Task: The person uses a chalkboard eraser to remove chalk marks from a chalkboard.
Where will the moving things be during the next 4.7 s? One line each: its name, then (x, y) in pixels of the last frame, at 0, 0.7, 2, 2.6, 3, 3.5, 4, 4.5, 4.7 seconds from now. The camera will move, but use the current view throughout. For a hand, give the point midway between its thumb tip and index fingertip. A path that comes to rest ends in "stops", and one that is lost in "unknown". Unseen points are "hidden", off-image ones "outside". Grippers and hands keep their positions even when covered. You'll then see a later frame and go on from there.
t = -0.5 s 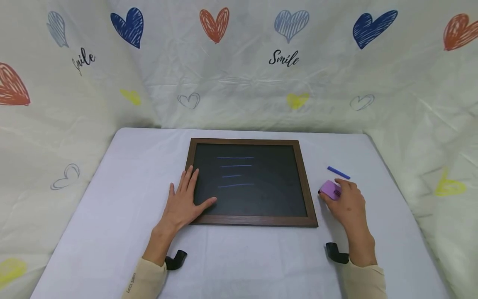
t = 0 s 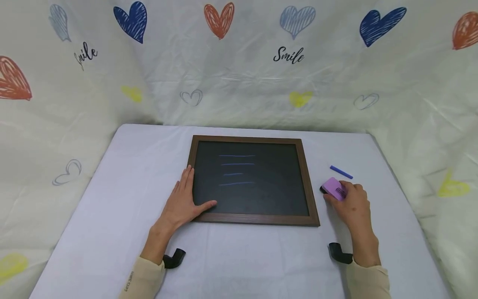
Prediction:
purple chalkboard eraser: (338, 193) (319, 178) (287, 156) (275, 154) (272, 155) (270, 154) (266, 153) (261, 153) (260, 153)
right hand: (341, 190) (322, 173) (288, 155) (275, 152) (271, 154) (269, 154) (265, 153) (260, 153) (259, 152)

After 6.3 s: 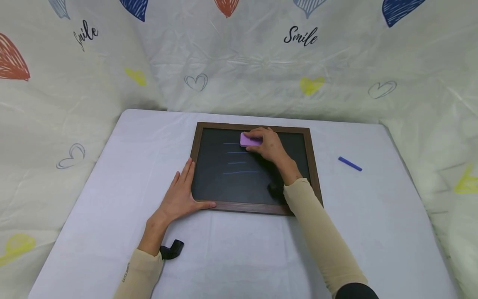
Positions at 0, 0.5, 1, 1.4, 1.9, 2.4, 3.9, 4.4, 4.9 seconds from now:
purple chalkboard eraser: (253, 140) (248, 140) (242, 140) (236, 139) (231, 139) (230, 140) (247, 139) (259, 138) (266, 138)
right hand: (252, 140) (246, 140) (240, 140) (235, 139) (229, 140) (230, 140) (246, 140) (259, 139) (266, 138)

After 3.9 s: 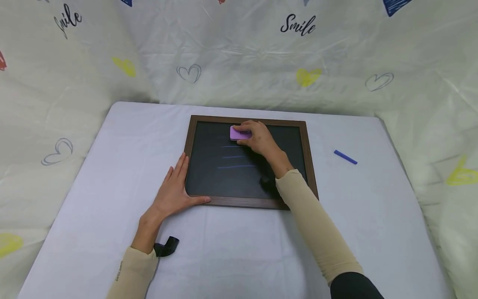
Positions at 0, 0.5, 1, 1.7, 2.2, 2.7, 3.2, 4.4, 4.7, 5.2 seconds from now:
purple chalkboard eraser: (243, 134) (255, 133) (262, 132) (260, 131) (249, 132) (241, 132) (230, 133) (219, 133) (250, 118) (264, 134)
right hand: (242, 134) (255, 134) (261, 132) (262, 127) (251, 129) (243, 130) (232, 130) (223, 129) (251, 116) (268, 132)

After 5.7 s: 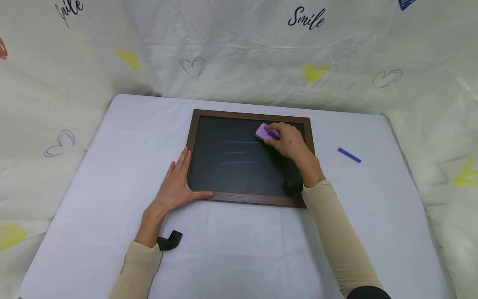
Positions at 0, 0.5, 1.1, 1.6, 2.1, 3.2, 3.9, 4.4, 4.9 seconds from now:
purple chalkboard eraser: (269, 134) (266, 136) (258, 136) (248, 137) (231, 137) (228, 134) (252, 131) (266, 131) (259, 130)
right hand: (272, 134) (270, 136) (260, 137) (251, 137) (234, 138) (231, 134) (255, 131) (269, 129) (262, 130)

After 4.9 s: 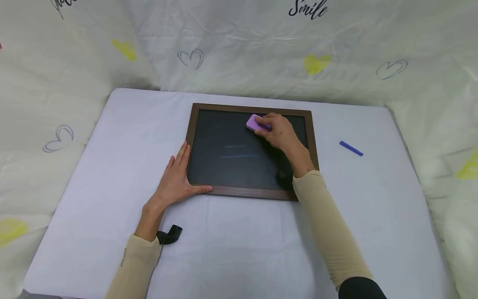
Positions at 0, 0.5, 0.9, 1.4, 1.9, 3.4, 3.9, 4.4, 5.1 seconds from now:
purple chalkboard eraser: (259, 125) (241, 126) (229, 128) (226, 131) (224, 131) (255, 142) (234, 142) (222, 141) (222, 141)
right hand: (262, 124) (244, 125) (232, 128) (228, 131) (226, 132) (257, 143) (236, 142) (224, 142) (224, 142)

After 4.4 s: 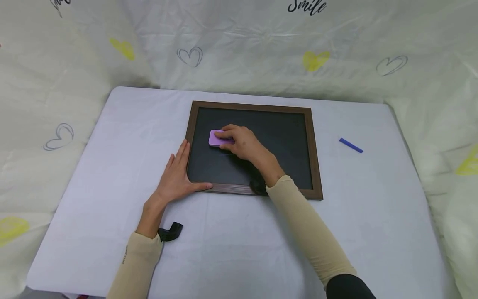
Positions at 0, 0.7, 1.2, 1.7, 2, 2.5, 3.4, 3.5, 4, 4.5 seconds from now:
purple chalkboard eraser: (222, 139) (221, 139) (227, 136) (239, 134) (246, 133) (256, 130) (247, 131) (241, 132) (220, 138) (220, 139)
right hand: (223, 140) (223, 140) (228, 136) (241, 133) (249, 132) (260, 130) (249, 132) (243, 133) (222, 140) (221, 140)

